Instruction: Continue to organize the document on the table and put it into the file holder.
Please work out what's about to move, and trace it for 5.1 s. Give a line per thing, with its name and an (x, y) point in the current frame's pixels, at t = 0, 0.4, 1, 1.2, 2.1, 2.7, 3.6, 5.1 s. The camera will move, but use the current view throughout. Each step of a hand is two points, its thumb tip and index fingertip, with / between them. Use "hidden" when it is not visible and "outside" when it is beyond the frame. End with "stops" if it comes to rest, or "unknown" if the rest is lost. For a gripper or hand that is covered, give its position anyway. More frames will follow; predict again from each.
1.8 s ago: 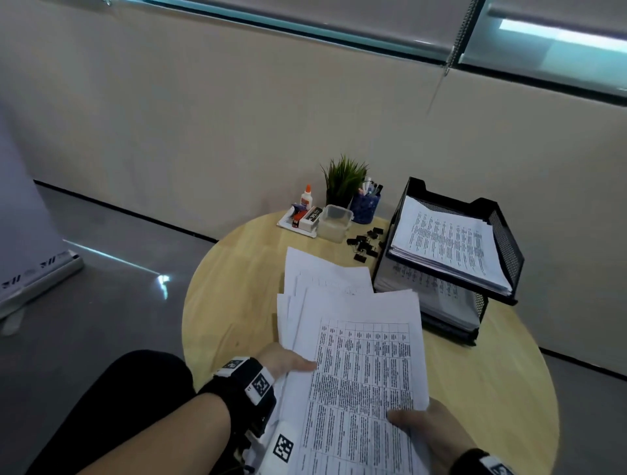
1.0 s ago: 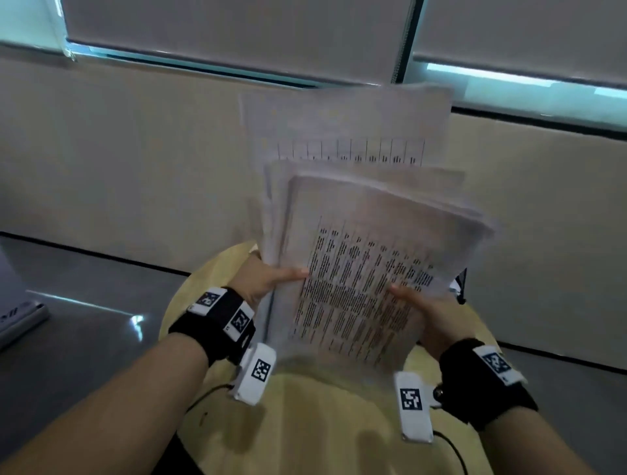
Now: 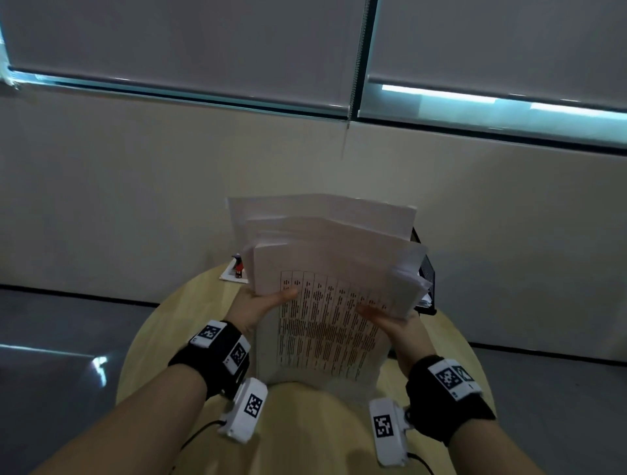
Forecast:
stack of printed papers: (328, 299) (332, 311) (332, 341) (335, 314) (338, 308) (339, 322) (348, 301) (348, 344)
left hand: (303, 292)/(291, 278) (308, 326)/(295, 310) (309, 349)/(300, 322) (312, 335)/(299, 306) (294, 302)/(289, 304) (279, 217)/(270, 230) (308, 294)/(300, 293) (305, 348)/(298, 320)
right hand: (355, 308)/(362, 292) (358, 330)/(362, 311) (396, 289)/(395, 267) (409, 273)/(435, 217) (357, 335)/(363, 321) (360, 326)/(368, 311) (382, 315)/(386, 305) (418, 284)/(426, 258)

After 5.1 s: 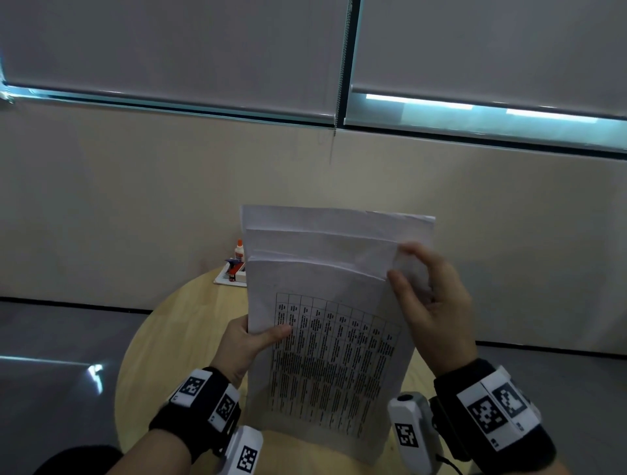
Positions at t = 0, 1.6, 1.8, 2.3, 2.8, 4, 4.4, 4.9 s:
stack of printed papers: (331, 331) (331, 332) (334, 336) (335, 335) (341, 304) (329, 313) stops
left hand: (292, 336)/(287, 314) (250, 289)/(289, 308) (255, 287)/(293, 313) (265, 312)/(267, 335) (289, 290)/(285, 270) (282, 306)/(280, 295) (281, 316)/(278, 304) (280, 302)/(275, 287)
right hand: (391, 274)/(397, 250) (370, 332)/(370, 321) (372, 337)/(371, 324) (366, 325)/(374, 336) (394, 291)/(390, 299) (355, 327)/(361, 317) (353, 334)/(355, 326) (362, 318)/(374, 296)

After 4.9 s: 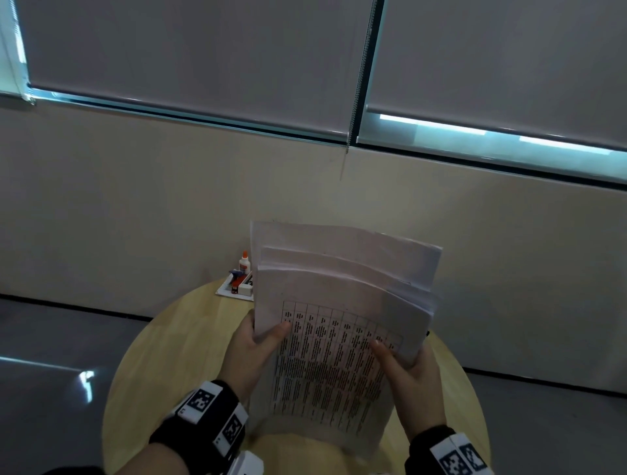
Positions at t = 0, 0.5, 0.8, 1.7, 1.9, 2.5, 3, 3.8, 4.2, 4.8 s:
stack of printed papers: (335, 338) (333, 339) (331, 344) (333, 342) (332, 343) (344, 348) (349, 356) (341, 351) (349, 355) (349, 359)
left hand: (286, 323)/(281, 305) (293, 321)/(284, 307) (283, 321)/(285, 306) (279, 301)/(287, 299) (268, 311)/(284, 308) (272, 313)/(282, 320) (298, 338)/(294, 322) (302, 327)/(295, 310) (310, 326)/(301, 315) (308, 346)/(305, 320)
right hand: (373, 346)/(386, 322) (404, 320)/(437, 271) (393, 318)/(395, 289) (370, 365)/(368, 353) (372, 364)/(368, 353) (384, 364)/(382, 357) (389, 371)/(386, 363) (386, 350)/(393, 331) (424, 307)/(454, 276) (436, 293)/(439, 286)

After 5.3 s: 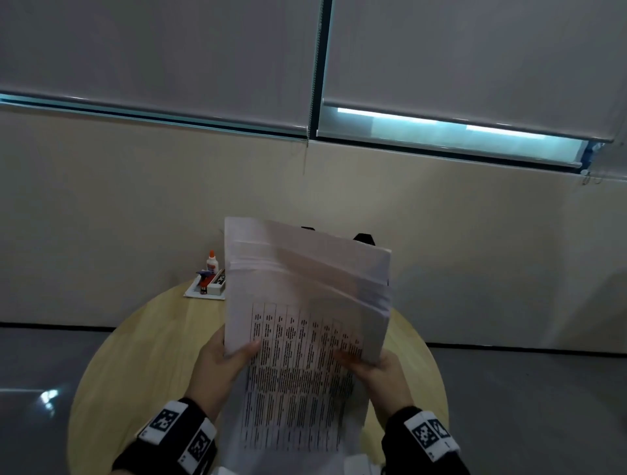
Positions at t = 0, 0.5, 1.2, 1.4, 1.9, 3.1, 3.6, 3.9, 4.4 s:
stack of printed papers: (302, 348) (301, 348) (310, 361) (313, 362) (320, 355) (304, 319) stops
left hand: (261, 339)/(257, 322) (261, 331)/(244, 321) (320, 255)/(326, 250) (316, 265)/(316, 254) (269, 340)/(262, 305) (263, 316)/(260, 300) (266, 323)/(262, 306) (273, 333)/(265, 316) (273, 333)/(269, 319)
right hand: (334, 357)/(333, 353) (333, 365)/(334, 356) (337, 368)/(338, 368) (344, 359)/(342, 355) (356, 341)/(354, 331) (351, 271)/(348, 255) (356, 259)/(348, 256) (356, 261)/(350, 262) (349, 262)/(340, 260)

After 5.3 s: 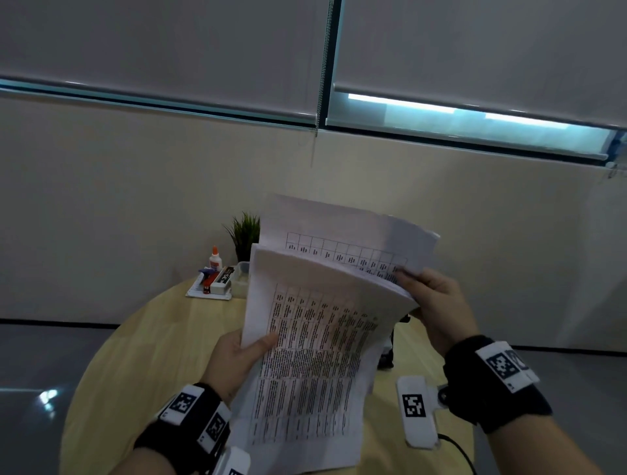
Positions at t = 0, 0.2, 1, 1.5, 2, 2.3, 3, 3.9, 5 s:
stack of printed papers: (313, 357) (305, 371) (273, 407) (264, 385) (308, 396) (311, 402) (327, 395) (327, 354) (308, 374)
single printed sheet: (348, 240) (332, 240) (381, 283) (391, 373) (315, 390) (316, 408) (331, 397) (327, 354) (308, 375)
left hand: (275, 332)/(277, 332) (271, 339)/(271, 335) (243, 371)/(240, 370) (244, 344)/(242, 330) (271, 347)/(279, 351) (276, 351)/(283, 354) (292, 378)/(286, 348) (287, 338)/(278, 320) (271, 391)/(269, 377)
right hand: (396, 276)/(387, 274) (385, 268)/(379, 272) (433, 222)/(421, 219) (438, 286)/(433, 288) (390, 349)/(377, 345) (374, 362)/(374, 356) (376, 345)/(369, 328) (361, 342)/(363, 328) (347, 392)/(342, 372)

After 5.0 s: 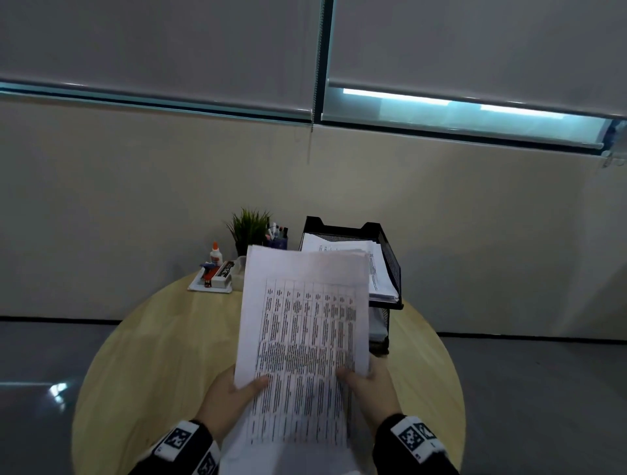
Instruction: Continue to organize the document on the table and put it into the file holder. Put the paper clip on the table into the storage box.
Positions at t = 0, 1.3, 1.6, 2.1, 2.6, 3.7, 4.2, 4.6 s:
stack of printed papers: (304, 357) (336, 332) (343, 318) (339, 322) stops
single printed sheet: (304, 357) (336, 331) (343, 315) (339, 319) (338, 316) hidden hidden hidden
left hand: (268, 373)/(267, 361) (300, 345)/(302, 329) (307, 318)/(311, 309) (303, 315)/(299, 308) (292, 332)/(290, 327) (235, 313)/(237, 315) (266, 295)/(276, 280) (262, 302)/(262, 298)
right hand: (341, 374)/(336, 355) (373, 361)/(365, 341) (379, 328)/(376, 318) (375, 327)/(384, 328) (367, 343)/(375, 343) (267, 308)/(280, 297) (275, 305)/(281, 303) (272, 307)/(276, 309)

